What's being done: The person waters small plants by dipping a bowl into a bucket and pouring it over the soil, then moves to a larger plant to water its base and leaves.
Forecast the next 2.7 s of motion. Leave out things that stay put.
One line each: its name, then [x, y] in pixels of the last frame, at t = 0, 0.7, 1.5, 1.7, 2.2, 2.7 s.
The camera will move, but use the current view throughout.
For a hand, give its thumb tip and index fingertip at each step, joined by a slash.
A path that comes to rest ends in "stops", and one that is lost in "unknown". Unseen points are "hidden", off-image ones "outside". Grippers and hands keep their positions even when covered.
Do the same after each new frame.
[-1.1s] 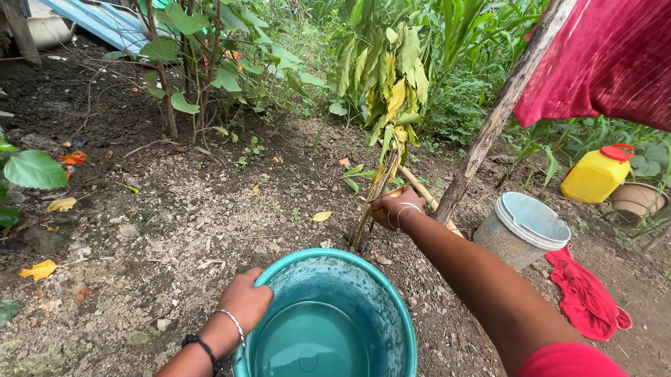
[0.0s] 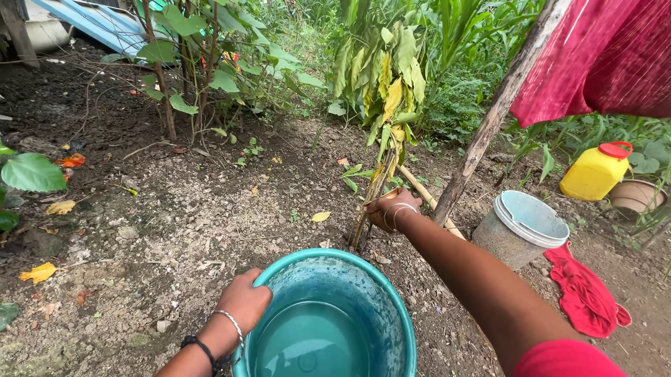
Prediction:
small brass bowl: [389, 208] [392, 208] [392, 208] [395, 208] [391, 207] [375, 193]
left hand: [263, 294]/[269, 287] [263, 293]/[269, 286] [263, 294]/[269, 285] [263, 294]/[269, 287] [262, 295]/[268, 287] [265, 289]/[246, 252]
right hand: [366, 207]/[394, 194] [372, 204]/[404, 192] [373, 203]/[398, 192] [376, 202]/[404, 193] [371, 210]/[397, 193] [365, 194]/[382, 173]

